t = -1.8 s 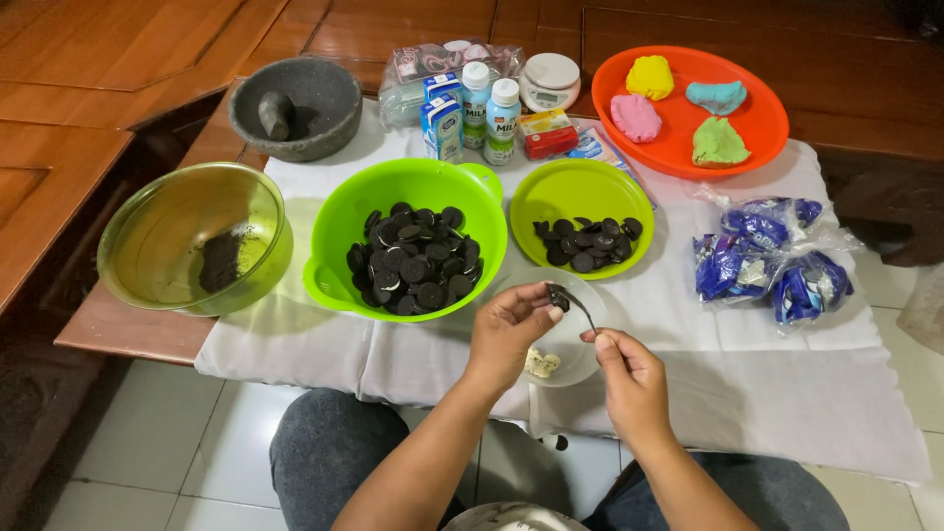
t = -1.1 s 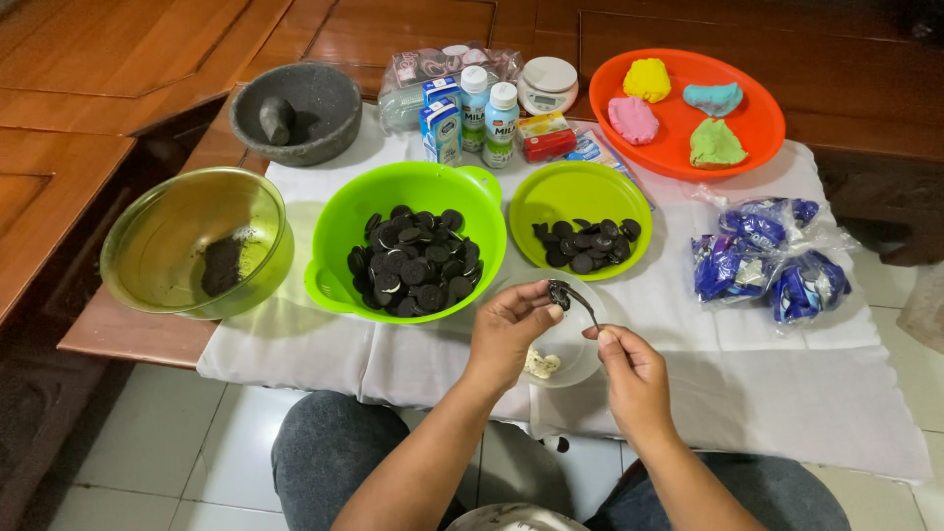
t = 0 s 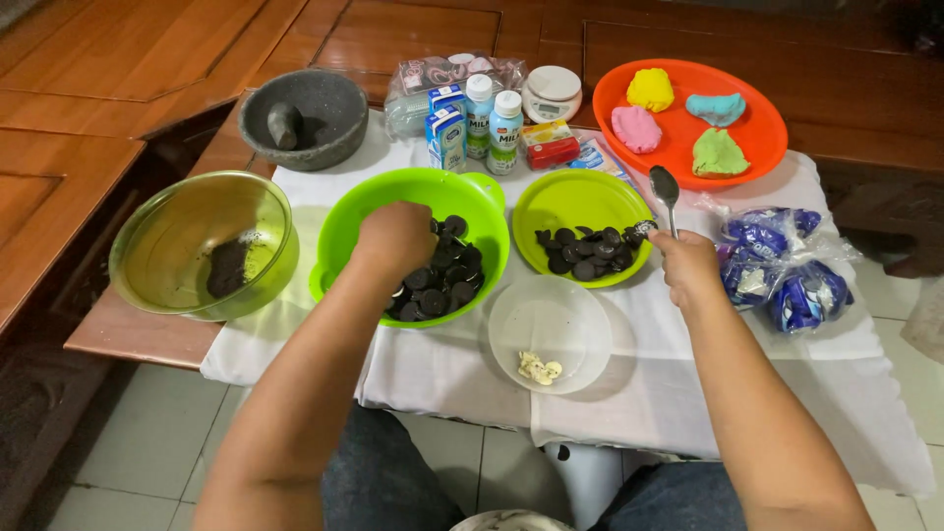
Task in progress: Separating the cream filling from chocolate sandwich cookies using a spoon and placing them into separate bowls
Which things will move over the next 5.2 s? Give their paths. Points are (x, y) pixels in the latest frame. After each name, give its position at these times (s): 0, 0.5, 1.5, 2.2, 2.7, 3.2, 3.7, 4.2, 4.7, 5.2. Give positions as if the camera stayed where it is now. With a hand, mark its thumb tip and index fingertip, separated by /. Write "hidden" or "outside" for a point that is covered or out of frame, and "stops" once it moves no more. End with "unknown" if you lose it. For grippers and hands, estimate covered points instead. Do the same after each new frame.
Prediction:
dark spoon: (667, 195) (651, 207) (582, 293) (622, 270) (576, 307) (586, 300) (632, 277) (651, 278) (644, 275) (596, 286)
chocolate sandwich cookie: hidden hidden (564, 313) (580, 311) (564, 344) (566, 344) (599, 326) (614, 325) (605, 325) (566, 339)
chocolate cookie half: hidden hidden hidden (555, 311) (548, 296) (560, 297) (571, 275) hidden hidden hidden
left hand: (424, 235)/(418, 230) (404, 235)/(396, 236) (567, 326)/(559, 307) (554, 322)/(551, 294) (560, 307)/(550, 283) (553, 303)/(552, 287) (559, 271)/(560, 257) (553, 188)/(557, 204) (597, 303)/(595, 267) (566, 363)/(561, 318)
right hand: (656, 230)/(656, 236) (649, 243)/(657, 247) (573, 339)/(574, 322) (592, 316)/(596, 316) (577, 348)/(580, 346) (578, 348)/(579, 349) (609, 329)/(613, 324) (625, 327)/(629, 322) (615, 330)/(618, 332) (579, 341)/(578, 345)

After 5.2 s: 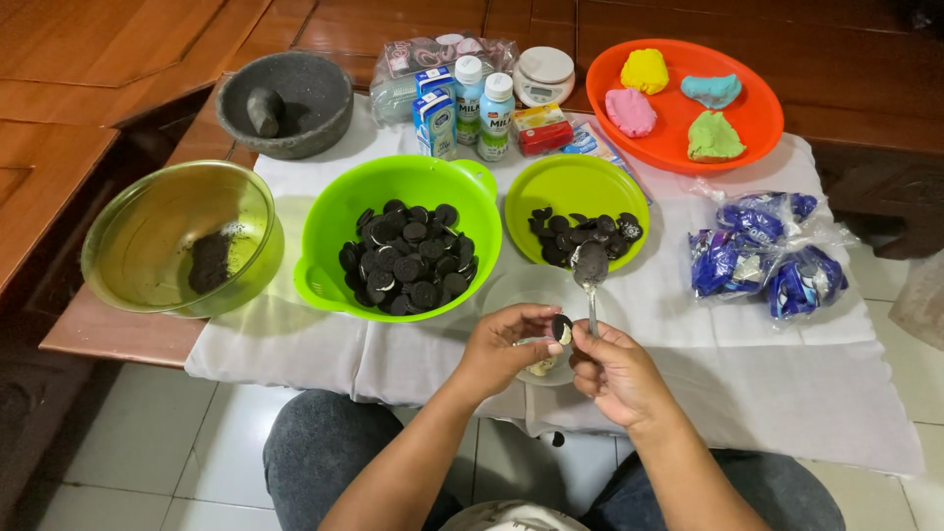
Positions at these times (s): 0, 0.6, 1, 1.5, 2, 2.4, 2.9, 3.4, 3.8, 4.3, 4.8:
dark spoon: (592, 274) (578, 315) (571, 320) (574, 317) (576, 315) (576, 314) (589, 314) (573, 337) (589, 340) (584, 348) (571, 301)
chocolate sandwich cookie: (562, 329) (543, 304) (538, 300) (538, 299) (546, 301) (550, 303) (563, 331) (556, 328) (542, 357) (535, 347) (550, 345)
left hand: (562, 353)/(556, 308) (547, 325)/(533, 293) (546, 320)/(529, 292) (546, 319)/(527, 293) (553, 323)/(532, 294) (554, 325)/(537, 297) (562, 352)/(559, 329) (553, 339)/(553, 318) (543, 372)/(542, 347) (535, 362)/(537, 342) (546, 345)/(546, 341)
right hand: (574, 330)/(574, 334) (601, 351)/(579, 356) (596, 360)/(575, 366) (600, 359)/(580, 363) (601, 355)/(579, 361) (601, 355)/(579, 359) (610, 351)/(599, 369) (604, 373)/(593, 387) (632, 375)/(629, 359) (634, 377)/(629, 374) (581, 347)/(570, 338)

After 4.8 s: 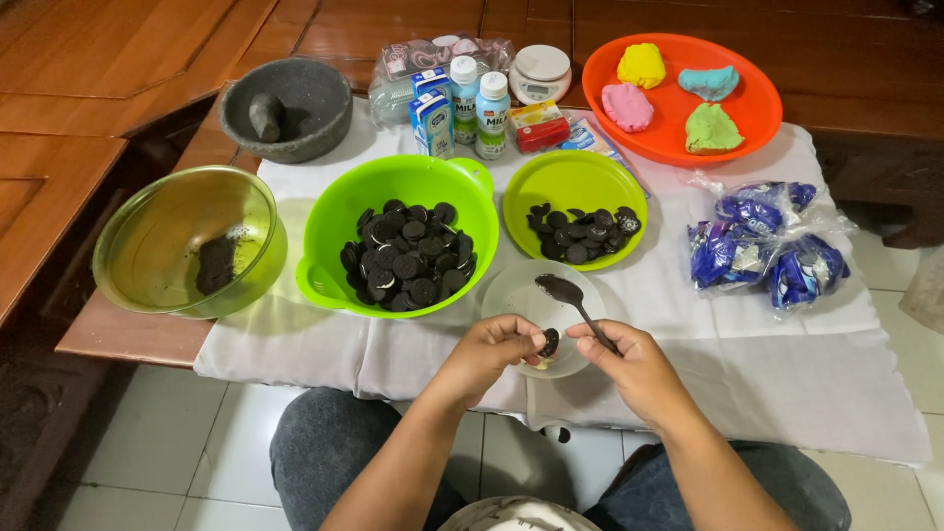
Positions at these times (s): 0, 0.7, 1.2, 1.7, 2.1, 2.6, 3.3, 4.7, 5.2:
dark spoon: (569, 298) (647, 183) (643, 180) (635, 194) (603, 239) (601, 243) (571, 273) (605, 250) (570, 313)
chocolate sandwich cookie: (549, 342) (634, 231) hidden hidden hidden hidden hidden hidden hidden
chocolate sandwich cookie: hidden hidden hidden hidden hidden (527, 247) (563, 298) (575, 304) (531, 309)
left hand: (544, 342)/(545, 339) (567, 306)/(566, 302) (577, 346)/(545, 356) (484, 258)/(484, 242) (431, 231)/(429, 236) (530, 264)/(524, 245) (564, 308)/(560, 292) (575, 333)/(568, 285) (532, 329)/(524, 298)
right hand: (580, 344)/(569, 335) (639, 236)/(638, 238) (641, 226)/(646, 226) (628, 244)/(628, 241) (597, 282)/(600, 279) (585, 293)/(585, 280) (572, 315)/(570, 298) (590, 302)/(591, 311) (596, 348)/(574, 356)

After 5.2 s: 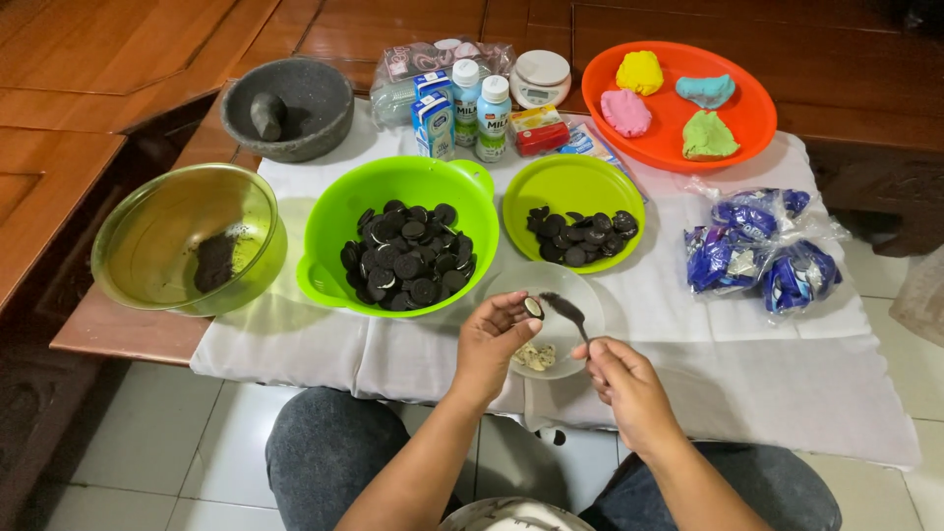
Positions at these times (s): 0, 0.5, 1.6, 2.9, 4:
dark spoon: (571, 313) (558, 324) (612, 250) (628, 241) (580, 278)
chocolate sandwich cookie: (533, 308) (538, 313) (590, 293) hidden hidden
left hand: (534, 329)/(525, 298) (538, 331)/(532, 305) (551, 323)/(546, 271) (412, 228)/(414, 225) (550, 313)/(542, 290)
right hand: (597, 348)/(574, 355) (588, 360)/(572, 364) (605, 299)/(605, 303) (616, 291)/(618, 288) (568, 331)/(572, 311)

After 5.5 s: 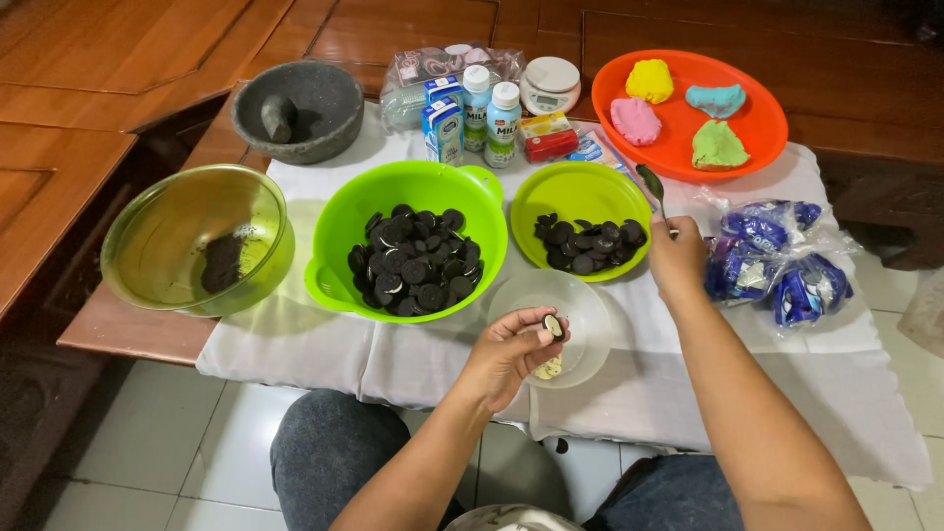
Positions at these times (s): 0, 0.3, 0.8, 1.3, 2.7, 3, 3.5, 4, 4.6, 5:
dark spoon: (653, 189) (582, 309) (572, 328) (576, 324) (582, 316) (591, 310) (631, 294) (655, 290) (636, 296) (633, 295)
chocolate sandwich cookie: (553, 326) (552, 313) (549, 312) (558, 318) (577, 329) (584, 338) (590, 290) hidden hidden hidden
left hand: (549, 334)/(551, 310) (546, 332)/(543, 302) (550, 332)/(542, 303) (555, 338)/(550, 311) (571, 346)/(569, 313) (575, 350)/(576, 308) (588, 304)/(576, 267) (592, 227)/(582, 211) (407, 206)/(402, 208) (409, 204)/(404, 208)
right hand: (655, 219)/(659, 227) (608, 349)/(587, 345) (604, 373)/(584, 368) (603, 365)/(584, 365) (606, 358)/(587, 354) (612, 355)/(594, 348) (645, 341)/(624, 336) (668, 335)/(645, 330) (650, 340)/(627, 336) (646, 339)/(623, 337)

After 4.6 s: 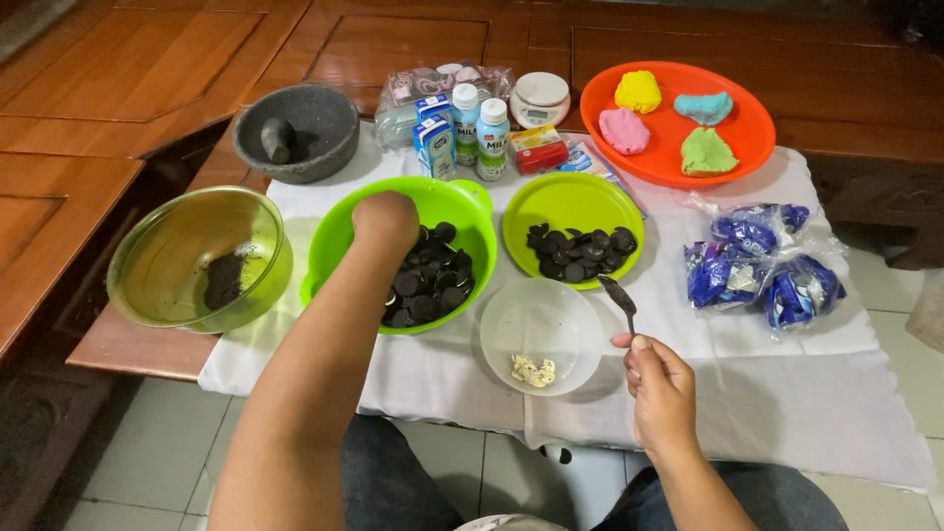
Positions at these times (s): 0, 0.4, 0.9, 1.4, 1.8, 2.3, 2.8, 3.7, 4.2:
dark spoon: (622, 301) (619, 300) (596, 288) (576, 309) (574, 312) (589, 301) (614, 289) (579, 303) (588, 301)
chocolate sandwich cookie: hidden hidden (574, 318) (570, 325) (569, 327) (576, 324) (583, 329) (562, 347) (566, 350)
chocolate cookie half: hidden hidden hidden hidden hidden hidden (552, 311) (568, 312) (569, 322)
left hand: (399, 220)/(395, 223) (399, 219)/(395, 223) (565, 317)/(565, 304) (566, 339)/(561, 317) (571, 341)/(563, 326) (570, 339)/(567, 322) (548, 317)/(553, 297) (560, 327)/(561, 302) (565, 333)/(571, 300)
right hand: (638, 344)/(616, 341) (634, 344)/(611, 342) (577, 344)/(585, 323) (574, 349)/(577, 336) (578, 344)/(574, 343) (591, 337)/(588, 342) (599, 336)/(597, 333) (581, 352)/(578, 352) (587, 356)/(581, 357)

